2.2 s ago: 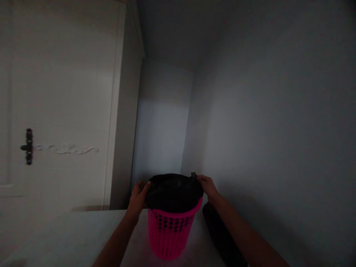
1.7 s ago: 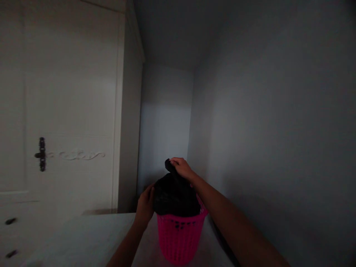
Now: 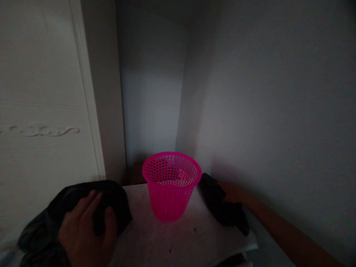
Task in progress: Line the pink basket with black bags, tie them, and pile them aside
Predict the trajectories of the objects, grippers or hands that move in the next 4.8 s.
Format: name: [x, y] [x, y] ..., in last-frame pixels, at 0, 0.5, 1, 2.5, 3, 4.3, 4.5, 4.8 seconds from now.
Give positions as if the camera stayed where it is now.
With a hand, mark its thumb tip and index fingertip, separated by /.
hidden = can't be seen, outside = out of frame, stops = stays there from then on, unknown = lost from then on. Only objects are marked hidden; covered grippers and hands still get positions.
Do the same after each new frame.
large black plastic bag: [81, 219] [56, 229] stops
black plastic bag with blue and red contents: [221, 204] [223, 202] [224, 199] [176, 182] [181, 179] [181, 177] [181, 180] [180, 182]
left hand: [112, 207]/[101, 191] [162, 193]/[172, 190] [156, 198]/[164, 193] [162, 167]/[165, 163] [168, 163]/[165, 161] [170, 169]/[170, 167] [169, 169]/[172, 168] [168, 173]/[171, 167]

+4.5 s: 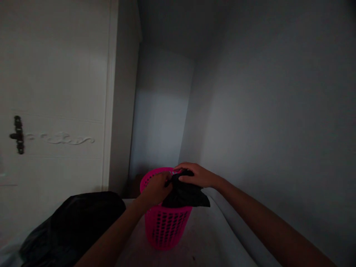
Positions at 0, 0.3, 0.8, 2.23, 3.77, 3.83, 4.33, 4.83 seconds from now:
black plastic bag with blue and red contents: [179, 193] [178, 195] [178, 196] [173, 190] [168, 213] [166, 213] [162, 203] [166, 201]
left hand: [170, 184]/[173, 183] [169, 188]/[172, 182] [168, 185]/[171, 183] [160, 175]/[163, 175] [121, 219]/[118, 233] [125, 220]/[120, 230] [133, 199]/[130, 187] [144, 179]/[141, 179]
right hand: [179, 179]/[172, 172] [178, 180]/[177, 183] [179, 187]/[174, 179] [181, 172]/[176, 175] [206, 194]/[201, 180] [207, 197]/[201, 182] [200, 184]/[197, 175] [185, 185]/[187, 171]

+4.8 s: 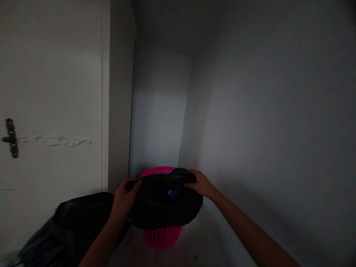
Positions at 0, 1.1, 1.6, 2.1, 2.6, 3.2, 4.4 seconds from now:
left hand: [142, 181]/[139, 181] [141, 174]/[140, 174] [132, 203]/[139, 196] [141, 217]/[142, 210] [143, 215]/[145, 209] stops

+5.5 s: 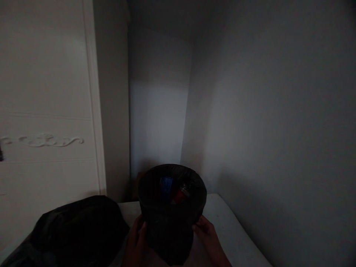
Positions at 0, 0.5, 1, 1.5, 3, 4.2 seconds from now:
left hand: [146, 222]/[147, 213] [143, 221]/[146, 214] [144, 221]/[147, 214] [144, 222]/[147, 214] [143, 221]/[149, 215] [137, 221]/[138, 210]

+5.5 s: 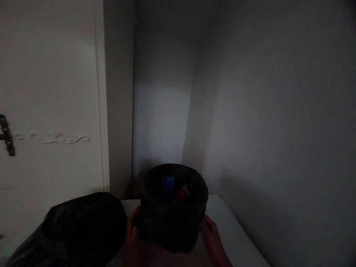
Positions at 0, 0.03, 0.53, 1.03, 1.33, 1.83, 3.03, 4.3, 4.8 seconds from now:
black plastic bag with blue and red contents: [173, 208] [173, 208] [173, 208] [173, 209] [173, 208] [172, 207] [173, 196] [174, 188] [178, 187]
left hand: [133, 224]/[137, 210] [133, 225]/[137, 210] [134, 225]/[137, 210] [134, 225]/[138, 210] [134, 226]/[136, 211] [154, 237]/[137, 211] [152, 192]/[139, 174] [153, 215]/[164, 206] [145, 212]/[157, 202]
right hand: [199, 218]/[193, 214] [199, 218]/[193, 214] [201, 218]/[195, 212] [201, 219]/[196, 212] [201, 219]/[195, 210] [203, 221]/[197, 212] [200, 220]/[194, 213] [176, 201]/[167, 189] [210, 172]/[200, 165]

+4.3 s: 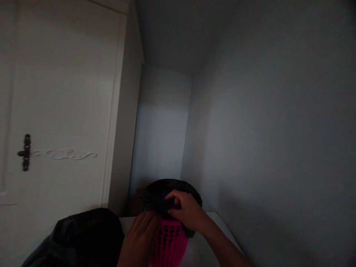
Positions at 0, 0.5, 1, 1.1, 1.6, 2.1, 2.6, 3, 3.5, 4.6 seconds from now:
black plastic bag with blue and red contents: [171, 200] [176, 201] [172, 199] [173, 200] [173, 196] [173, 195] [181, 196] [179, 198] [178, 184] [171, 193]
left hand: [153, 226]/[163, 217] [146, 221]/[157, 213] [147, 184]/[148, 188] [151, 187]/[152, 192] [152, 162]/[152, 161] [166, 170]/[162, 167] [181, 189]/[174, 163] [183, 181]/[180, 159] [168, 193]/[165, 171] [146, 172]/[146, 170]
right hand: [173, 212]/[165, 201] [204, 186]/[195, 180] [194, 197]/[190, 185] [200, 202]/[196, 185] [197, 181]/[193, 174] [193, 179]/[189, 166] [191, 199]/[185, 180] [178, 187]/[177, 174] [188, 166]/[188, 160] [196, 181]/[195, 174]

